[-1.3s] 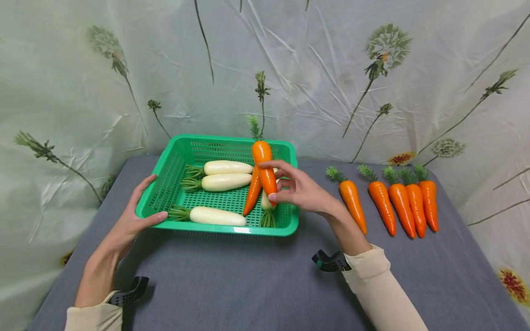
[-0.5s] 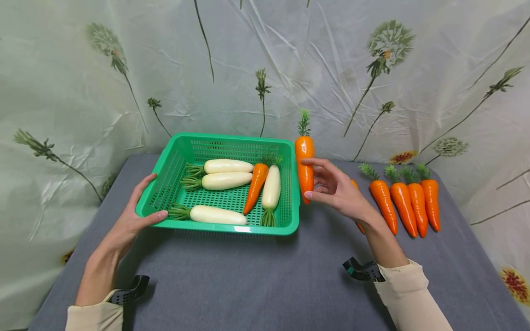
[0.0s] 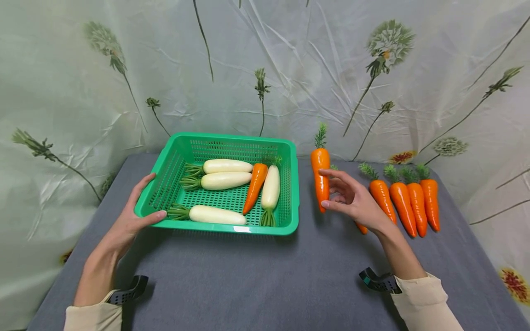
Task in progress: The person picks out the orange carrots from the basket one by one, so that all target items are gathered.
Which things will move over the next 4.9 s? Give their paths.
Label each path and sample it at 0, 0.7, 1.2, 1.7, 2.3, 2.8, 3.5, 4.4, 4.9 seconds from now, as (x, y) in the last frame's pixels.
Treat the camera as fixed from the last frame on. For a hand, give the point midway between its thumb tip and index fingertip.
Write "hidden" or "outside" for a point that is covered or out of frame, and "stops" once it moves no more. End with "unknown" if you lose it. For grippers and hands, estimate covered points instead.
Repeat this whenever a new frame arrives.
orange carrot: (321, 177) (337, 192) (341, 202) (350, 203) (356, 205) stops
orange carrot: (354, 199) (354, 199) (354, 199) (361, 199) (370, 198) (371, 196) (369, 200) stops
right hand: (321, 188) (336, 202) (340, 212) (347, 215) (349, 216) (348, 217) (350, 204) (314, 177) (291, 171)

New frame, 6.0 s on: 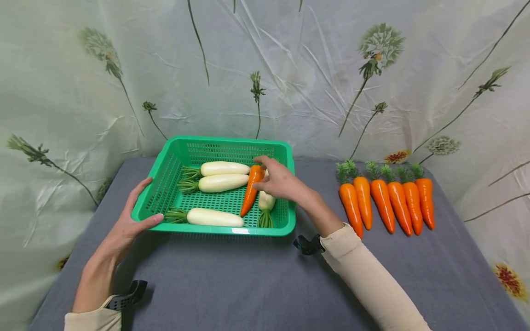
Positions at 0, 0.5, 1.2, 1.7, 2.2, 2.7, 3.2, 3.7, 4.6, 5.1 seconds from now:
orange carrot: (252, 188) (248, 188) (243, 188) (242, 184) (245, 179) (249, 174) (269, 170) (302, 168) (327, 189) (333, 201)
right hand: (250, 173) (248, 176) (238, 177) (234, 172) (237, 167) (242, 161) (266, 154) (302, 153) (326, 172) (329, 184)

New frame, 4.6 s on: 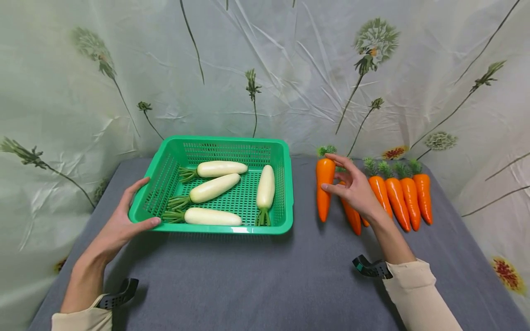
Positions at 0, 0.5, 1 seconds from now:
orange carrot: (325, 187) (330, 198) (331, 201)
right hand: (323, 170) (326, 182) (327, 188)

